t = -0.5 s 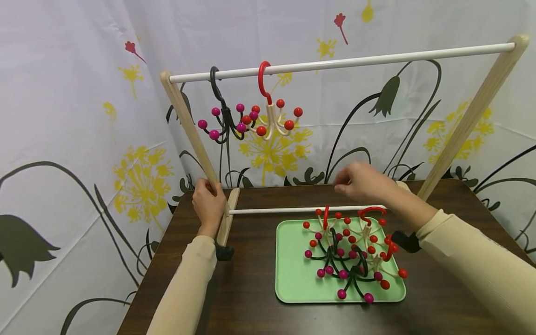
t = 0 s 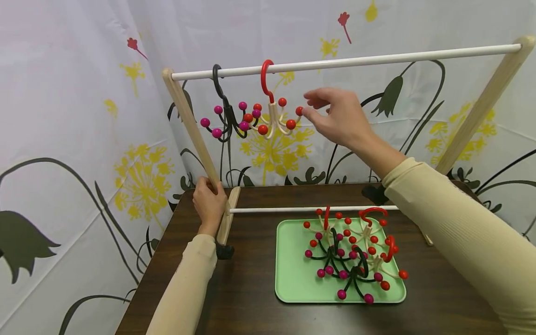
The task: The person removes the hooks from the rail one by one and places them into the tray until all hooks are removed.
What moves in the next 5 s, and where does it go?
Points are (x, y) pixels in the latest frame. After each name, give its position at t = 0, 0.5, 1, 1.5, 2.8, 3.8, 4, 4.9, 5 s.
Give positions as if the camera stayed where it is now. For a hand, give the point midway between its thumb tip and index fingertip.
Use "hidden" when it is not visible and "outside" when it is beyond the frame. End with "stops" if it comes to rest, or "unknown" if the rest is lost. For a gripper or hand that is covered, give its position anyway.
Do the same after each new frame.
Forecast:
cream hook with red balls: (273, 113) (272, 112) (282, 111) (305, 101) (294, 224) (290, 240) stops
right hand: (293, 106) (259, 107) (270, 111) (292, 100) (282, 221) (284, 242) (282, 240) (285, 233) (285, 227)

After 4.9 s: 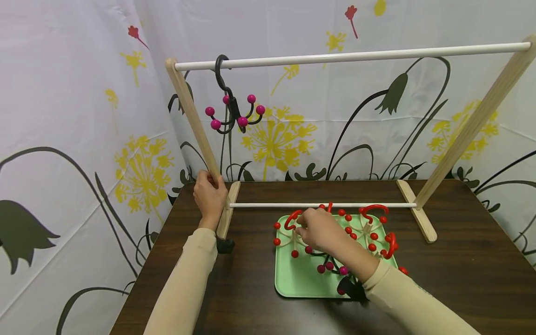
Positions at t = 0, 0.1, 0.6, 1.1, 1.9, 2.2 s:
black hook with pink balls: (234, 107) (234, 107) (234, 107) (236, 109) (292, 109) (300, 105)
right hand: (286, 228) (286, 222) (259, 146) (231, 128) (280, 104) (287, 104)

